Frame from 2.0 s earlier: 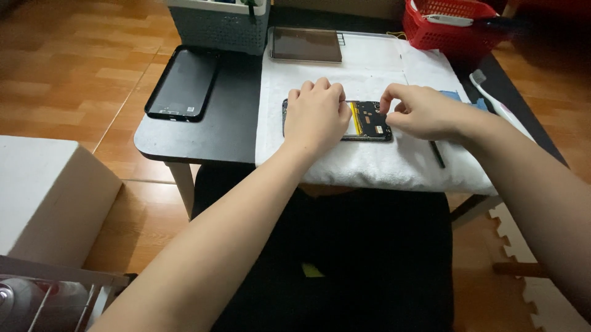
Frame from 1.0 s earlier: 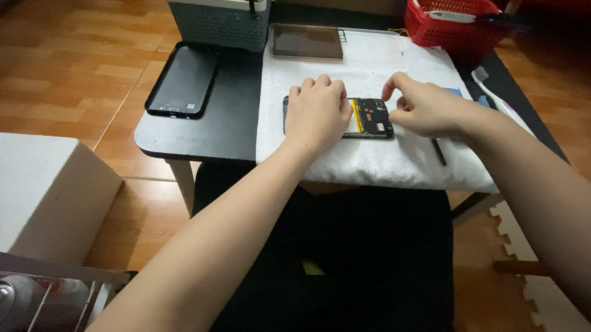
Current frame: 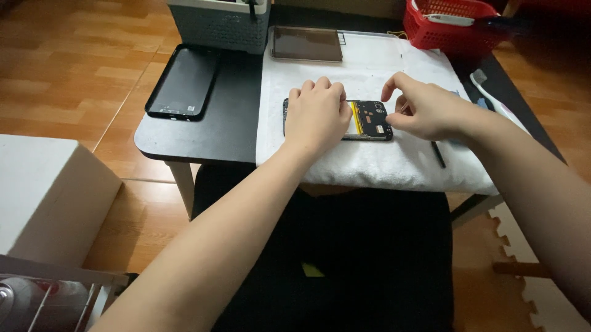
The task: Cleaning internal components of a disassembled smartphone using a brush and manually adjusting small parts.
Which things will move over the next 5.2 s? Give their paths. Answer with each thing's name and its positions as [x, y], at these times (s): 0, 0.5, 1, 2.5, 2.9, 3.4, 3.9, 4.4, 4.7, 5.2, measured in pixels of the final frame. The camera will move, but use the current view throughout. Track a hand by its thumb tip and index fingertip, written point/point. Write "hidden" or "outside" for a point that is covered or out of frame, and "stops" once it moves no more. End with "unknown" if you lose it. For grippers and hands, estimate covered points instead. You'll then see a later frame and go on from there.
small metal precision screwdriver: [403, 109] [402, 111] [402, 110] [406, 107] [405, 111] [404, 114] [403, 115] [398, 114] [405, 100] [393, 100]
left hand: [338, 104]/[341, 102] [338, 104]/[341, 101] [339, 104]/[341, 102] [344, 101]/[339, 102] [344, 101]/[339, 102] [343, 101]/[338, 103] [338, 103]/[341, 101] [347, 101]/[340, 102] [346, 101]/[340, 102] [365, 115]/[362, 113]
right hand: [393, 122]/[388, 104] [393, 116]/[388, 103] [396, 118]/[390, 100] [393, 118]/[388, 104] [397, 123]/[391, 130] [392, 132]/[391, 134] [385, 133]/[393, 132] [399, 129]/[401, 135] [404, 119]/[405, 125] [376, 110]/[375, 109]

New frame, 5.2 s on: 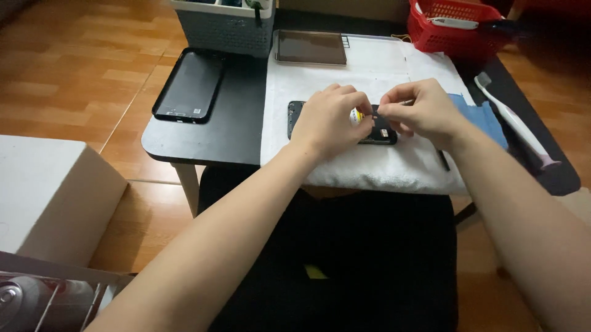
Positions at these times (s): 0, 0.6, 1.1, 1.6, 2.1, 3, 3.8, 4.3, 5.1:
small metal precision screwdriver: [397, 104] [394, 109] [395, 112] [397, 106] [398, 107] [410, 107] [411, 106] [410, 106] [412, 100]
left hand: [369, 119]/[366, 116] [371, 120]/[367, 119] [367, 119]/[362, 121] [365, 112]/[363, 115] [361, 111]/[359, 115] [324, 77]/[327, 80] [267, 56]/[277, 50] [274, 50]/[280, 51] [320, 101]/[322, 99]
right hand: [380, 113]/[379, 113] [375, 117]/[374, 117] [371, 118]/[374, 116] [377, 111]/[376, 107] [383, 112]/[378, 108] [398, 111]/[395, 106] [396, 111]/[393, 108] [396, 111]/[392, 109] [409, 79]/[403, 103]

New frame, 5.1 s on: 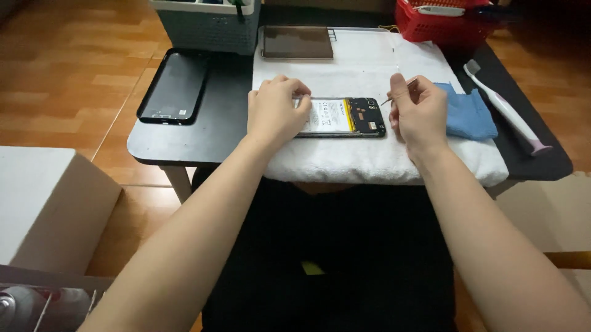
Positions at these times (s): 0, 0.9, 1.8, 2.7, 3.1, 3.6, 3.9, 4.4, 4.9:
small metal precision screwdriver: [398, 92] [396, 95] [396, 97] [397, 94] [396, 92] [371, 44] [348, 44] stops
left hand: [306, 98]/[308, 96] [324, 60]/[330, 56] [302, 54]/[289, 49] [337, 66]/[329, 55] [333, 61]/[321, 52] [320, 59]/[313, 60] [319, 62]/[312, 66] [319, 62]/[308, 68] [322, 62]/[309, 63]
right hand: [394, 71]/[389, 96] [385, 83]/[388, 106] [384, 86]/[389, 107] [383, 85]/[388, 106] [380, 87]/[384, 108] [372, 49]/[357, 53] [345, 47]/[345, 57] [343, 45]/[336, 42] [341, 44]/[336, 43]

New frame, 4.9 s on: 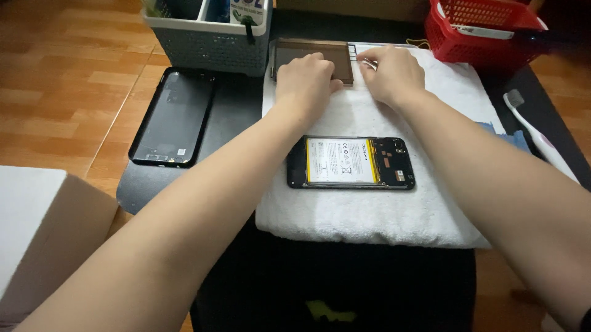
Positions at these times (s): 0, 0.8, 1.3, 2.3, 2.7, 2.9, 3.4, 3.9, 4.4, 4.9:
small metal precision screwdriver: [368, 63] [387, 55] [415, 122] [433, 161] [429, 162] [428, 156] [427, 161] [429, 166] [417, 156] [416, 159]
left hand: [341, 82]/[325, 81] [338, 80]/[325, 82] [357, 117]/[350, 97] [370, 137]/[360, 129] stops
right hand: [365, 63]/[357, 60] [386, 52]/[375, 59] [403, 109]/[401, 133] [422, 151]/[429, 176] [421, 152]/[429, 180] [413, 148]/[429, 178] [413, 159]/[426, 183] [422, 171]/[428, 180] [411, 159]/[408, 154] [404, 163]/[411, 170]

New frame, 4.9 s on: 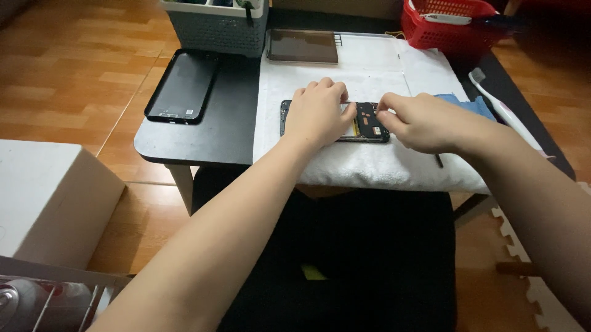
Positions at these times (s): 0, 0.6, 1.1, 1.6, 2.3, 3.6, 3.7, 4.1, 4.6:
small metal precision screwdriver: [390, 113] [393, 128] [392, 126] [390, 129] [392, 128] stops
right hand: [379, 116]/[387, 126] [399, 127]/[384, 117] [390, 119]/[386, 108] [390, 127]/[384, 116] [398, 124]/[392, 112] [395, 124]/[388, 113] [394, 126]/[389, 113] [388, 125]/[387, 115] [394, 128]/[390, 115]

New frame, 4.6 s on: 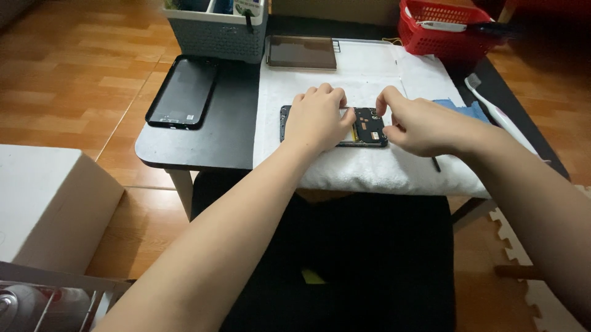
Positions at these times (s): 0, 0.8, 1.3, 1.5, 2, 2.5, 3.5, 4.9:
small metal precision screwdriver: [392, 130] [391, 129] [393, 129] [396, 129] [394, 128] [383, 109] [387, 105] [391, 110]
left hand: [351, 109]/[343, 106] [350, 109]/[344, 106] [350, 109]/[343, 106] [351, 108]/[343, 106] [350, 110]/[344, 107] [358, 118]/[356, 109] [358, 105]/[353, 104] [270, 61]/[271, 56]
right hand: [393, 132]/[388, 119] [392, 129]/[388, 118] [388, 142]/[391, 141] [387, 146]/[394, 144] [387, 142]/[401, 145] [365, 119]/[368, 119] [364, 111]/[368, 107] [372, 107]/[369, 108]

